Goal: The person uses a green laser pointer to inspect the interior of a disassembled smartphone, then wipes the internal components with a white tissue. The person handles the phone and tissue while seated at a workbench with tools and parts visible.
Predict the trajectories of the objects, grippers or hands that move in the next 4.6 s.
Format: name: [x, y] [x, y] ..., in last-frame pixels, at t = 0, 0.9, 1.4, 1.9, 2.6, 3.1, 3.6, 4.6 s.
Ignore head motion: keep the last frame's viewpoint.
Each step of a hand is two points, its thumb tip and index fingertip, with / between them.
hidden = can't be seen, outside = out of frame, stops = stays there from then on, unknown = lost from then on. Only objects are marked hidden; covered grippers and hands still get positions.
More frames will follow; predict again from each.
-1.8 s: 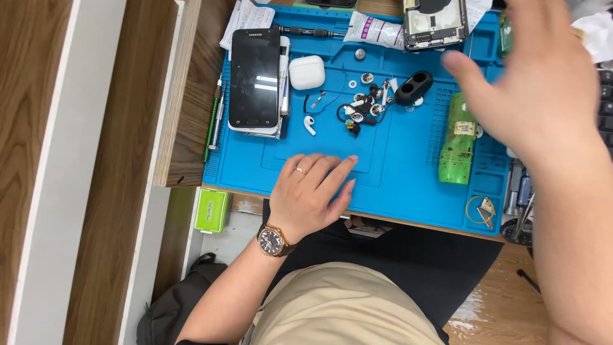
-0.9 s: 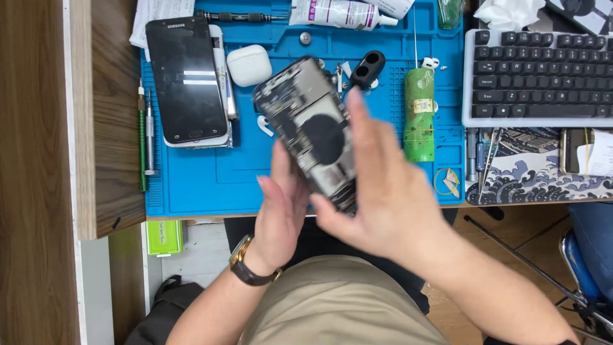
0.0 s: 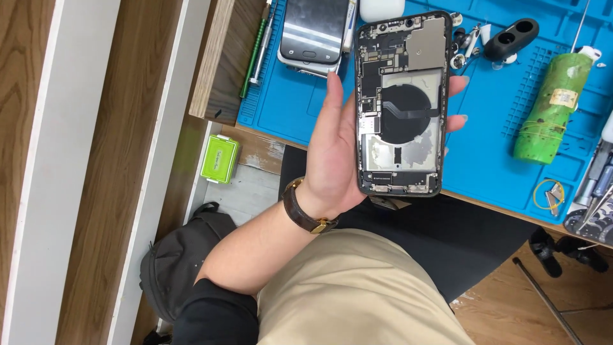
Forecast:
opened smartphone chassis: [402, 105] [445, 104] [517, 129] [421, 143] [419, 122] [420, 123] [404, 120] [405, 116]
green rotary tool with metal rod and light: [554, 107] [591, 93] outside [526, 223] [539, 213] [518, 209] [504, 209] [508, 209]
left hand: [334, 73]/[432, 57] [403, 104]/[449, 52] [491, 184]/[474, 63] [410, 190]/[375, 107] [399, 169]/[367, 108] [405, 172]/[368, 109] [392, 166]/[372, 118] [389, 155]/[376, 119]

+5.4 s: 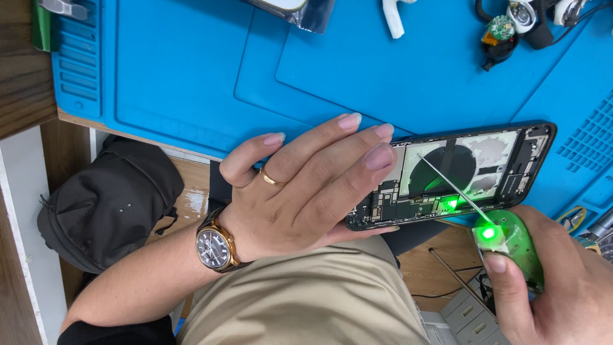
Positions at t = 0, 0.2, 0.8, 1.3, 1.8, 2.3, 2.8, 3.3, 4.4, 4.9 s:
opened smartphone chassis: [448, 175] [448, 175] [448, 174] [452, 174] [474, 191] [495, 212] [489, 200] [520, 216] [465, 186] [462, 185]
green rotary tool with metal rod and light: [509, 246] [508, 247] [509, 246] [528, 249] [526, 253] [528, 252] [527, 253] [534, 256] [513, 249] [513, 249]
left hand: [396, 224]/[383, 150] [393, 206]/[386, 151] [391, 210]/[387, 152] [407, 253]/[404, 151] [461, 264]/[444, 167] [478, 336]/[460, 175] [483, 304]/[450, 180] outside/[403, 344] [396, 253]/[403, 187] [390, 260]/[404, 198]
right hand: [490, 251]/[505, 214] [488, 251]/[504, 214] [491, 250]/[507, 215] [518, 264]/[512, 217] [517, 267]/[513, 220] [519, 266]/[519, 218] [518, 266]/[516, 217] [526, 275]/[522, 219] [501, 252]/[521, 220] [498, 253]/[520, 223]

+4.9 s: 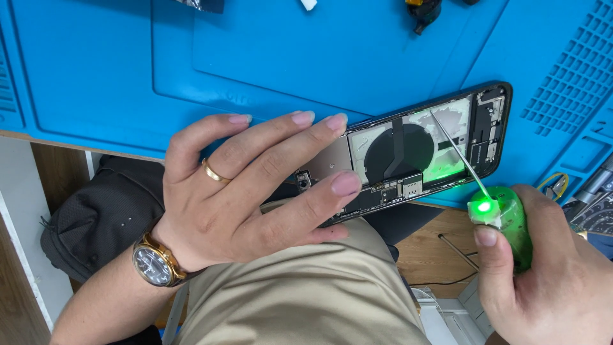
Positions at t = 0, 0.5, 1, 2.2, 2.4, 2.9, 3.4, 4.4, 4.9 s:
opened smartphone chassis: [400, 153] [411, 154] [410, 156] [416, 161] stops
left hand: [346, 244]/[353, 176] [367, 241]/[364, 190] [376, 242]/[366, 192] [378, 249]/[365, 191] [378, 249]/[364, 190] [382, 250]/[365, 187] [382, 248]/[364, 189] [375, 251]/[363, 192] [377, 252]/[363, 191]
right hand: [485, 228]/[507, 195] [489, 228]/[521, 193] [490, 230]/[526, 195] stops

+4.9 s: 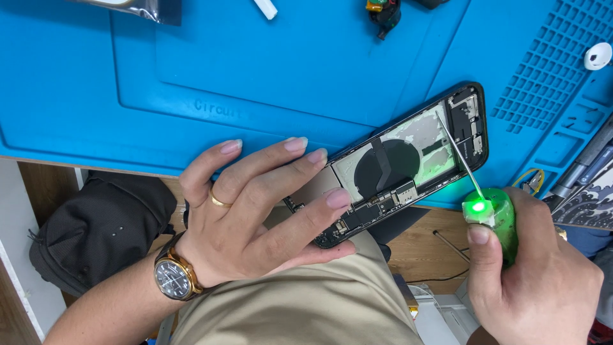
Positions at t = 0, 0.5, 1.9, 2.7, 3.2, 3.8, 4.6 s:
opened smartphone chassis: [387, 166] [386, 165] [386, 165] [387, 165] [386, 163] [393, 161] [410, 161]
green rotary tool with metal rod and light: [492, 222] [488, 222] [491, 222] [494, 223] [496, 219] [502, 218] [483, 280]
left hand: [359, 254]/[342, 194] [362, 252]/[341, 194] [360, 250]/[343, 193] [359, 253]/[344, 192] [362, 249]/[344, 191] [362, 245]/[351, 191] [356, 231]/[353, 149]
right hand: [476, 225]/[506, 194] [478, 226]/[505, 189] [480, 226]/[506, 189] [479, 226]/[507, 191] [487, 225]/[511, 191] [494, 225]/[514, 192] [487, 306]/[463, 242]

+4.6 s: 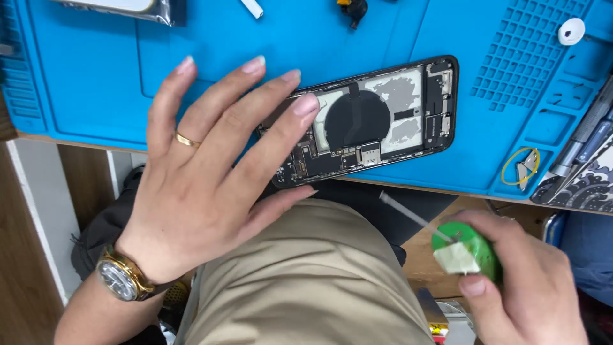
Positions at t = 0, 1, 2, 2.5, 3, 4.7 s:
opened smartphone chassis: [358, 122] [412, 173] [469, 126] [474, 122] [437, 125] [438, 150]
green rotary tool with metal rod and light: [466, 254] [404, 258] [497, 226] [456, 211] hidden [463, 213]
left hand: [326, 192]/[313, 116] outside/[332, 313] [446, 186]/[443, 143] [424, 169]/[419, 144] [392, 181]/[392, 105] [386, 194]/[401, 130]
right hand: [466, 275]/[451, 221] [411, 278]/[387, 234] [509, 244]/[460, 194] [446, 220]/[446, 197] unknown

